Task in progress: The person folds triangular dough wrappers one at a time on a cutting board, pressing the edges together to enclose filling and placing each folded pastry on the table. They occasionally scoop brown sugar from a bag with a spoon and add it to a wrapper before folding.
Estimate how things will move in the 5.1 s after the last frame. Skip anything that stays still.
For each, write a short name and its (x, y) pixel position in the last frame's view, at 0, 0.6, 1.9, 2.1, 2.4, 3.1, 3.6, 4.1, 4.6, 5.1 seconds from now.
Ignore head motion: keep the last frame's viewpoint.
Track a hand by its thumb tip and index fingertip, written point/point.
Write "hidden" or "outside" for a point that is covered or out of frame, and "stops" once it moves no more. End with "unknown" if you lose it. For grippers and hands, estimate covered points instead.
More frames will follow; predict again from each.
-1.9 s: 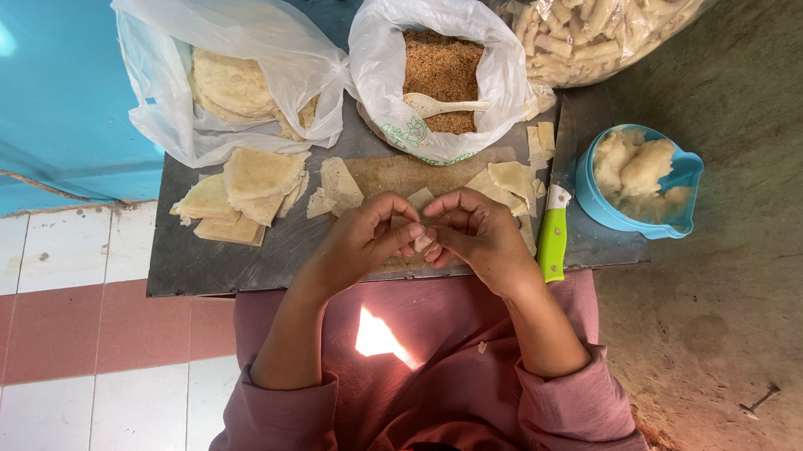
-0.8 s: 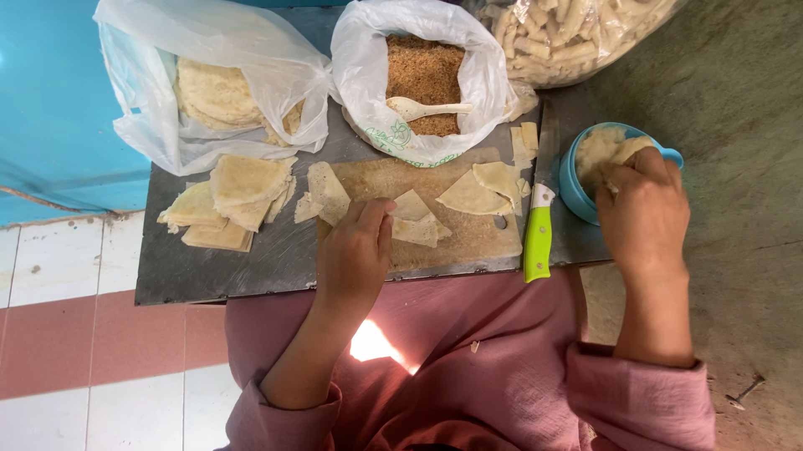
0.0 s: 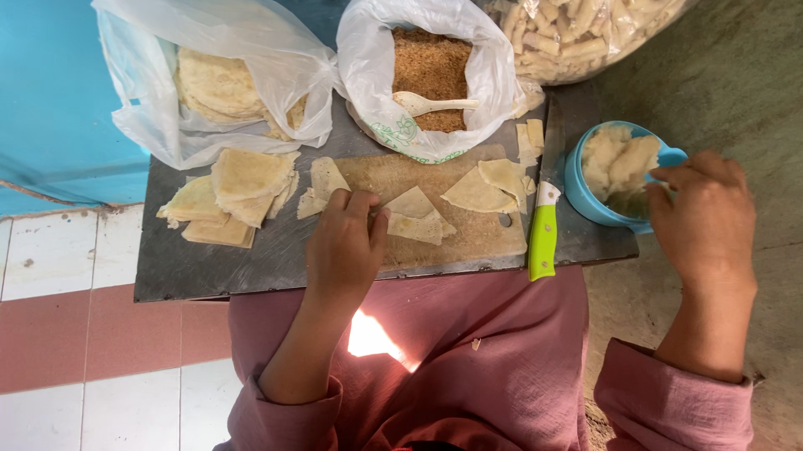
small white plastic spoon: (429, 104) (429, 104) (426, 105) (454, 86) (445, 91) (453, 92) (448, 95) (463, 177) (440, 220) (451, 170)
left hand: (385, 212)/(377, 208) (397, 221)/(390, 201) (393, 226)/(390, 204) (394, 227)/(390, 205) (393, 222)/(386, 199) (390, 221)/(382, 192) (390, 219)/(381, 191) (388, 217)/(381, 187) (390, 216)/(380, 183) (401, 214)/(392, 179)
right hand: (651, 192)/(654, 181) (567, 190)/(563, 183) (468, 115)/(466, 71) (483, 83)/(491, 37) (471, 81)/(487, 34) (492, 78)/(518, 39) (488, 78)/(514, 43) (522, 160)/(538, 128) (475, 250)/(484, 236) (480, 220)/(487, 221)

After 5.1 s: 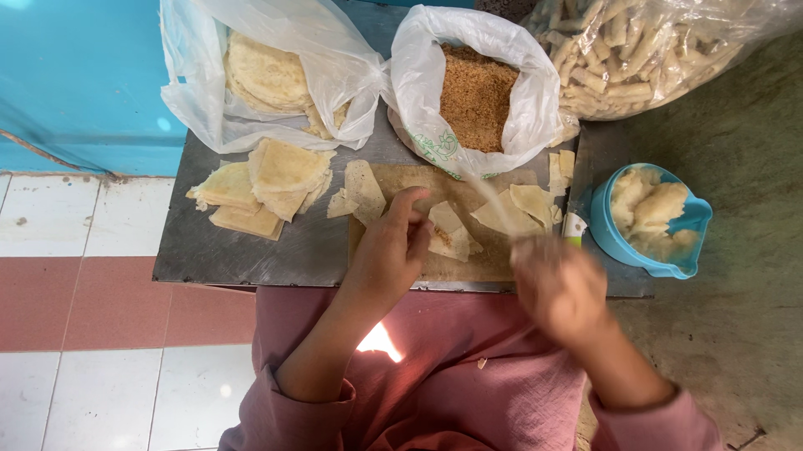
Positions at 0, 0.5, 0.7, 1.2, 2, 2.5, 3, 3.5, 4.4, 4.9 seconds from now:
small white plastic spoon: (484, 193) (476, 119) stops
triangular dough wrapper: (447, 229) (447, 231) (449, 228) (441, 227) (441, 230) (442, 228) (439, 229) (441, 227) (449, 242) (440, 214)
left hand: (426, 229)/(422, 193) (429, 237)/(427, 222) (431, 237)/(425, 221) (431, 238)/(424, 214) (433, 257)/(433, 239) (434, 233)/(426, 223) (426, 236)/(423, 229) (431, 237)/(434, 225) (420, 254)/(432, 215) (351, 199)/(344, 160)
right hand: (506, 246)/(516, 248) (466, 255)/(481, 252) (471, 239)/(480, 232) (448, 232)/(457, 198) (447, 258)/(451, 243) (451, 242)/(456, 237) (447, 250)/(451, 236) (449, 244)/(449, 228) (465, 265)/(461, 217) (456, 226)/(457, 204)

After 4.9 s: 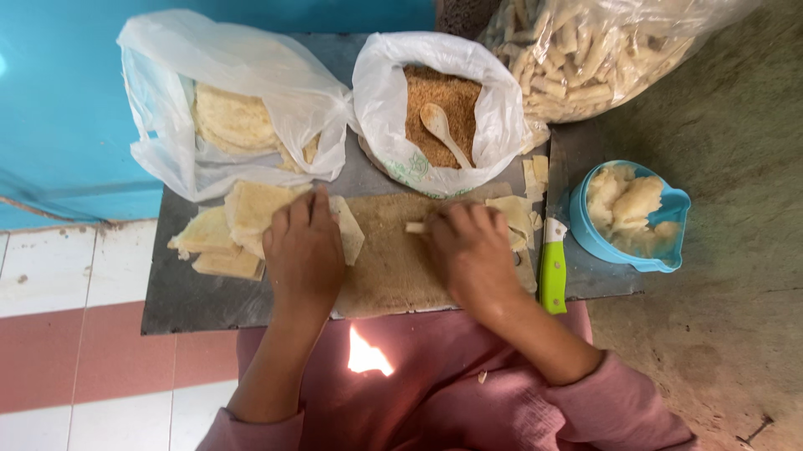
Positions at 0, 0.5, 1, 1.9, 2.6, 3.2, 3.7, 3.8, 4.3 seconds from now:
triangular dough wrapper: (349, 229) (341, 227) (403, 246) (440, 278) (420, 235) stops
small dough wrapper scrap: (319, 238) (319, 238) (319, 238) (319, 238) (319, 238) (329, 256) (407, 253) (418, 253) (426, 275)
left hand: (332, 222)/(321, 185) (340, 213)/(335, 187) (390, 242)/(386, 206) (415, 261)/(413, 254) (388, 247)/(375, 230) (320, 242)/(317, 233) (414, 264)/(404, 238) (419, 267)/(413, 239) (407, 260)/(411, 241)
right hand: (438, 236)/(435, 215) (576, 64)/(580, 12) (419, 245)/(406, 221) (443, 261)/(445, 244) (495, 220)/(496, 204) (510, 217)/(509, 195) (429, 252)/(426, 229) (437, 250)/(431, 234) (440, 266)/(436, 242)

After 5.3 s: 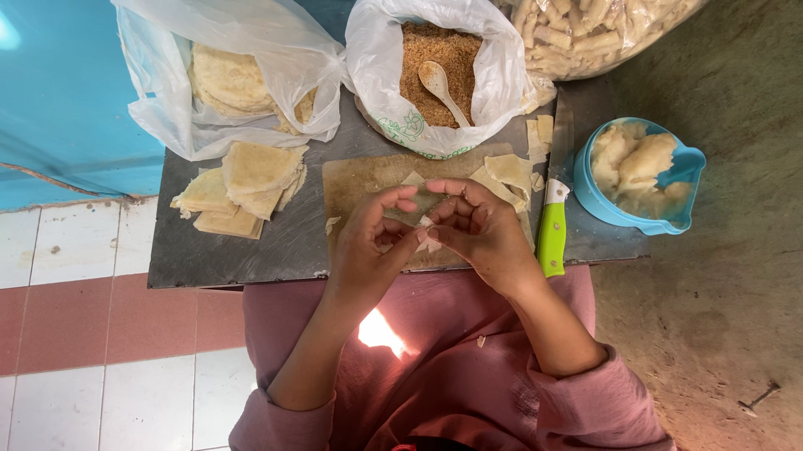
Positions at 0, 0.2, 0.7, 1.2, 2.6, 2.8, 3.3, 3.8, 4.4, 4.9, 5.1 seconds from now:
small dough wrapper scrap: (428, 236) (429, 230) (423, 226) (426, 223) (414, 199) stops
left hand: (421, 235)/(412, 195) (424, 235)/(421, 209) (412, 221)/(413, 212) (414, 223)/(415, 205) (340, 148)/(324, 124) (293, 217)/(262, 194) (271, 268)/(250, 256) (383, 197)/(366, 183) (395, 195)/(390, 185) (405, 184)/(384, 174) (407, 193)/(390, 180)
right hand: (433, 231)/(428, 185) (435, 226)/(435, 182) (436, 219)/(433, 207) (437, 212)/(441, 199) (557, 248)/(559, 236) (570, 248)/(571, 237) (581, 289)/(581, 273) (638, 174)/(624, 164) (613, 170)/(618, 167) (628, 169)/(634, 169) (632, 171)/(636, 172)

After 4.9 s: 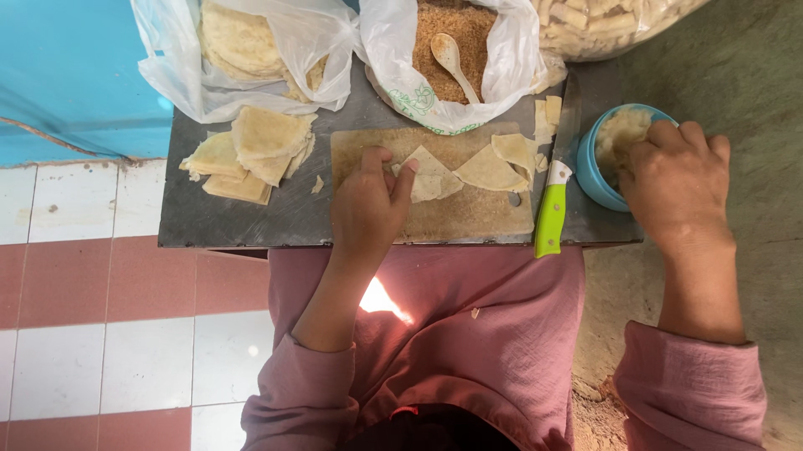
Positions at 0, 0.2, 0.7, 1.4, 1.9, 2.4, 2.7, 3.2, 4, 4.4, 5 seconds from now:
small white plastic spoon: (453, 65) (453, 65) (453, 65) (453, 65) (457, 66) (462, 68) (461, 66) (464, 72) (467, 47) (462, 57) (455, 72)
left hand: (411, 170)/(390, 159) (412, 179)/(396, 166) (404, 176)/(395, 178) (400, 177)/(396, 180) (400, 181)/(393, 184) (400, 184)/(394, 185) unknown
right hand: (632, 166)/(637, 166) (635, 168)/(639, 170) (517, 167)/(514, 158) (465, 187)/(437, 146) (480, 115)/(492, 80) (491, 81)/(501, 33) (484, 75)/(485, 16) (507, 104)/(505, 47) (494, 23)/outside (499, 27)/outside (491, 53)/(508, 22)

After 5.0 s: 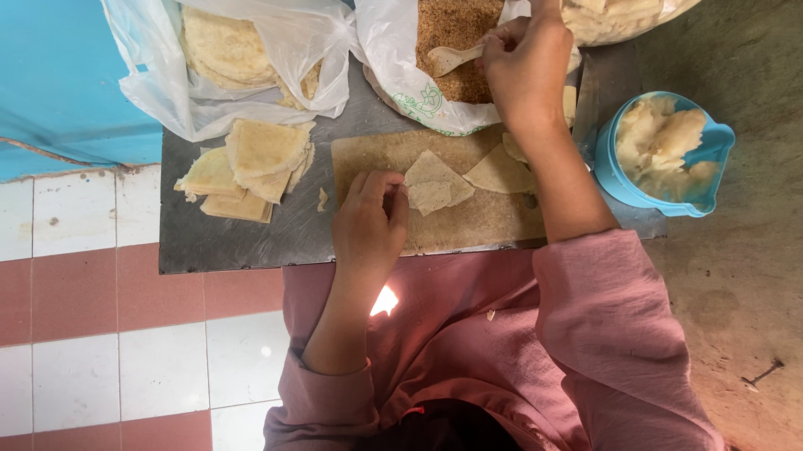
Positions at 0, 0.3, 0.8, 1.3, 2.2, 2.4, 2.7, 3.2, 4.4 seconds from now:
small white plastic spoon: (460, 56) (482, 27) (489, 34) (472, 155) (480, 63) (480, 42) (477, 41) (478, 49) (453, 189)
left hand: (401, 189)/(398, 182) (401, 189)/(398, 181) (402, 187)/(399, 178) (404, 186)/(395, 189) (404, 188)/(399, 172) (403, 195)/(399, 176) (401, 202)/(399, 183) (400, 213)/(397, 192) (405, 203)/(401, 185)
right hand: (498, 32)/outside (509, 11)/(519, 4) (542, 18)/outside (537, 137)/(560, 105) (515, 75)/(536, 46) (498, 52)/(504, 10) (511, 36)/outside (508, 46)/(528, 13) (489, 230)/(495, 212)

